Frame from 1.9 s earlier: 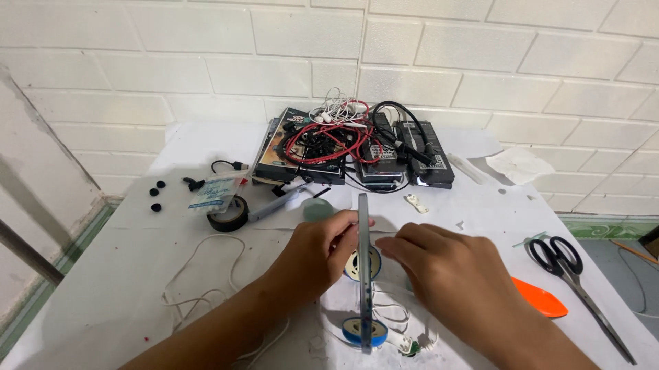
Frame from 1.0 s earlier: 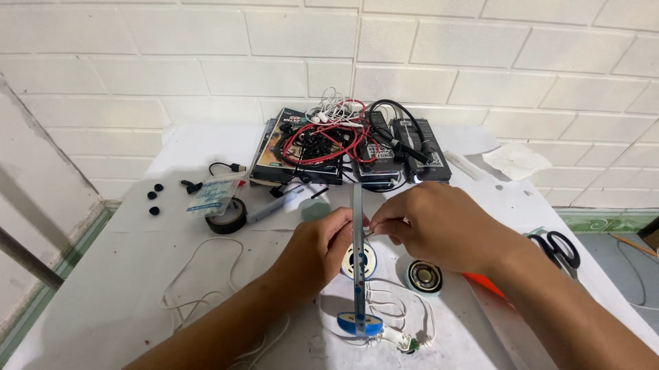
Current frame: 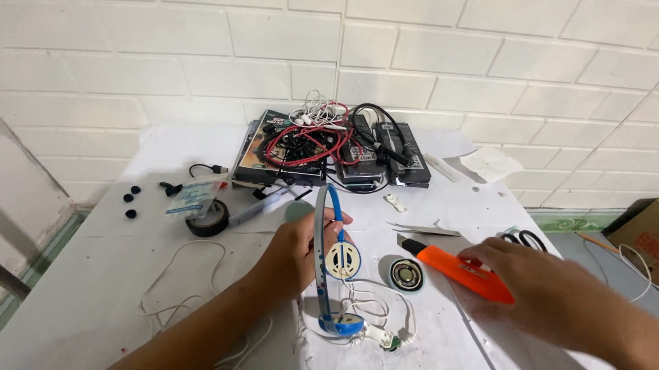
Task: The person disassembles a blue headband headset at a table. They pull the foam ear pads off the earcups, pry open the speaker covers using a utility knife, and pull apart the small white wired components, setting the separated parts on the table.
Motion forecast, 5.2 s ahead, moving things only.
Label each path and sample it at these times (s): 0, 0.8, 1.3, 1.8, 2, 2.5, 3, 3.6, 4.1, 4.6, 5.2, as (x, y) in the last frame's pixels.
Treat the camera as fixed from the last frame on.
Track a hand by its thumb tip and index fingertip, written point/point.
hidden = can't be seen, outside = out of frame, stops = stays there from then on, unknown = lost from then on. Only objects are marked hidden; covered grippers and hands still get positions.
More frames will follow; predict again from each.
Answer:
blue headband headset: (327, 263) (340, 265) (343, 265) (299, 277) (299, 278) (316, 274) (323, 273) (321, 273) (306, 276) (301, 277) (299, 272)
orange utility knife: (458, 269) (407, 291) (383, 297) (364, 285) (365, 289) (389, 290) (395, 277) (394, 277) (397, 281) stops
left hand: (340, 227)/(348, 227) (334, 232)/(346, 225) (332, 233)/(335, 219) (331, 228)/(324, 218) (332, 226)/(325, 218) (331, 229)/(335, 212) (332, 225)/(344, 220) (332, 227)/(341, 222) (332, 227)/(340, 217) stops
right hand: (470, 302)/(466, 262) (422, 312)/(424, 285) (391, 330)/(402, 278) (377, 307)/(384, 267) (370, 315)/(385, 270) (389, 311)/(394, 274) (416, 293)/(405, 273) (420, 292)/(410, 273) (420, 294)/(400, 274) (417, 294)/(402, 272) (406, 302)/(404, 271)

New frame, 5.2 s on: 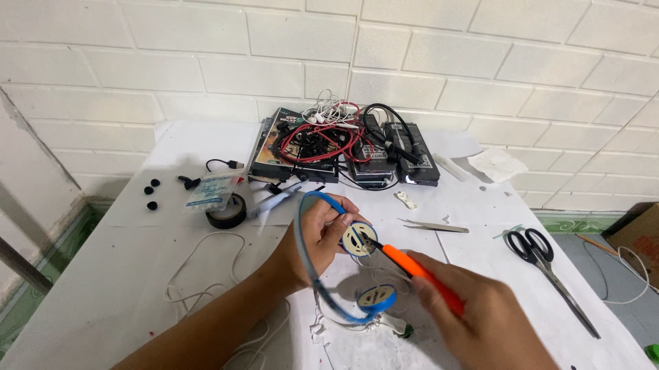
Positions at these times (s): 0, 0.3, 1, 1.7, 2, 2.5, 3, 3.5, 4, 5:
blue headband headset: (317, 262) (340, 256) (306, 259) (299, 258) (296, 256) (306, 246) (287, 246) (308, 271) (332, 271) (332, 267)
orange utility knife: (415, 271) (400, 270) (386, 262) (382, 261) (382, 262) (383, 264) (433, 300) (421, 271) (411, 273) (410, 264)
left hand: (350, 219)/(352, 211) (350, 218)/(352, 212) (341, 209)/(337, 203) (339, 203)/(338, 201) (339, 202)/(338, 199) (338, 202)/(335, 196) (321, 194)/(322, 182) (353, 221)/(361, 214) stops
right hand: (420, 292)/(417, 263) (405, 291)/(406, 261) (381, 294)/(394, 265) (374, 298)/(396, 268) (375, 299)/(394, 268) (375, 297)/(399, 269) (442, 341)/(445, 308) (438, 290)/(425, 282) (424, 301)/(424, 266) (426, 284)/(415, 259)

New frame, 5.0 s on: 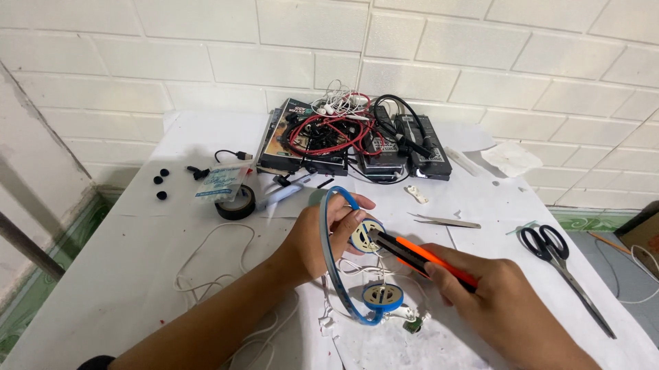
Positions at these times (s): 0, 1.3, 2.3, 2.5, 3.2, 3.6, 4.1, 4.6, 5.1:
blue headband headset: (340, 260) (337, 259) (341, 259) (342, 261) (348, 248) (326, 249) (307, 254) (311, 258) (310, 263)
orange utility knife: (420, 258) (421, 254) (424, 255) (426, 258) (461, 257) (453, 250) (430, 207) (433, 194) (462, 200)
left hand: (361, 215)/(371, 209) (362, 219)/(372, 213) (364, 215)/(373, 211) (364, 218)/(375, 213) (355, 207)/(363, 198) (354, 200)/(358, 191) (355, 204)/(359, 197) (358, 207)/(364, 198) (359, 208)/(364, 200)
right hand: (437, 278)/(425, 254) (439, 266)/(416, 253) (444, 274)/(428, 249) (447, 275)/(432, 248) (476, 276)/(472, 250) (472, 261)/(454, 263) (446, 204)/(443, 208) (446, 192)/(443, 189) (390, 252)/(377, 207)

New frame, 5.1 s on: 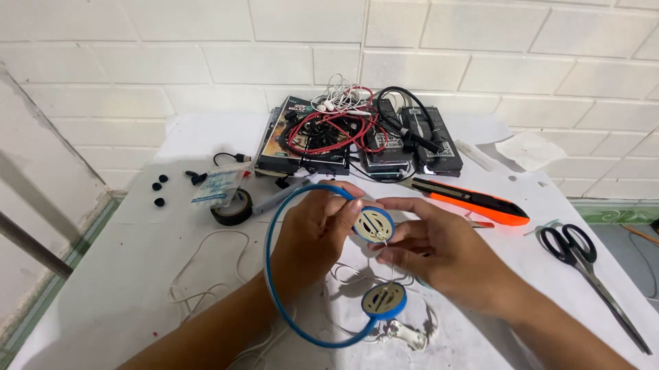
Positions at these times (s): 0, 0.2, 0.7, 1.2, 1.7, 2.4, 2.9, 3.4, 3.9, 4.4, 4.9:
blue headband headset: (304, 269) (331, 268) (336, 266) (336, 263) (326, 263) (301, 244) (297, 253) (365, 216) (352, 220) (435, 229) (443, 277)
left hand: (356, 210)/(361, 201) (357, 213)/(342, 222) (357, 211)/(335, 219) (358, 211)/(335, 219) (361, 207)/(354, 200) (376, 238)/(379, 228) (374, 248)/(376, 245) (379, 235)/(377, 228) (371, 221)/(369, 223) (370, 227)/(370, 222) (369, 230)/(371, 226)
right hand: (390, 257)/(377, 208) (398, 256)/(377, 210) (391, 239)/(373, 224) (390, 246)/(373, 218) (393, 248)/(381, 220) (389, 245)/(375, 245) (393, 214)/(374, 240) (397, 221)/(375, 236) (391, 236)/(381, 254) (394, 238)/(414, 201) (381, 240)/(376, 234)

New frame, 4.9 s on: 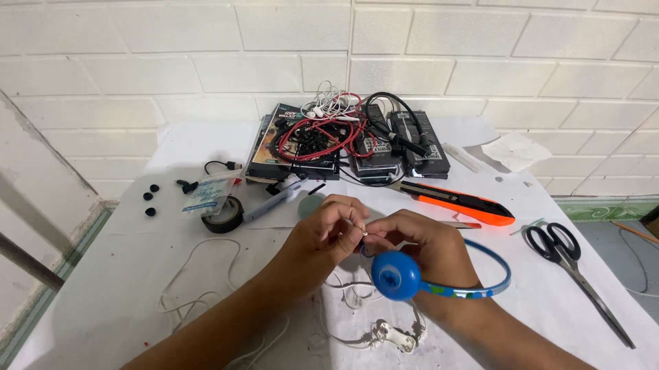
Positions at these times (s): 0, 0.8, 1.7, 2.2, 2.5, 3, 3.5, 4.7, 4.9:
blue headband headset: (432, 282) (432, 286) (428, 292) (428, 293) (430, 292) (431, 296) (428, 293) (426, 297) (427, 298)
left hand: (358, 237)/(360, 232) (363, 242)/(364, 229) (359, 243)/(361, 230) (358, 248)/(356, 243) (358, 250)/(357, 245) (360, 245)/(353, 240) (359, 243)/(357, 238) (357, 245)/(350, 239) (359, 249)/(349, 245)
right hand: (370, 246)/(365, 240) (377, 239)/(374, 236) (374, 248)/(372, 238) (381, 263)/(375, 242) (390, 264)/(376, 242) (381, 267)/(369, 238) (368, 242)/(372, 237) (372, 254)/(377, 237) (369, 255)/(374, 241)

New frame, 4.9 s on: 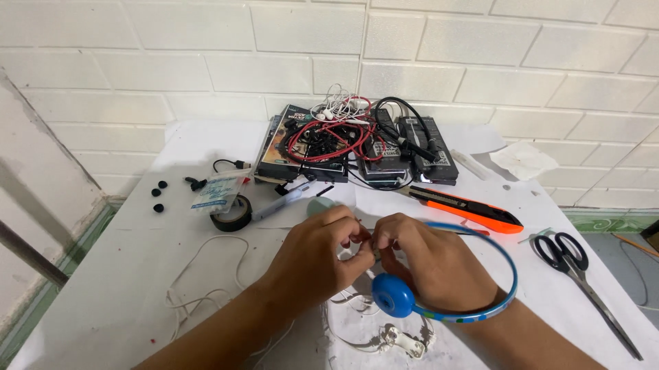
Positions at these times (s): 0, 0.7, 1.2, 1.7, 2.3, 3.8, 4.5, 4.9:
blue headband headset: (438, 304) (440, 310) (432, 306) (436, 305) (436, 312) (435, 319) (425, 321) (427, 317)
right hand: (380, 259)/(386, 245) (375, 261)/(378, 239) (375, 258)/(389, 243) (374, 244)/(398, 232) (373, 253)/(378, 245) (377, 248)/(380, 243) (384, 249)/(376, 234) (378, 239)/(383, 234)

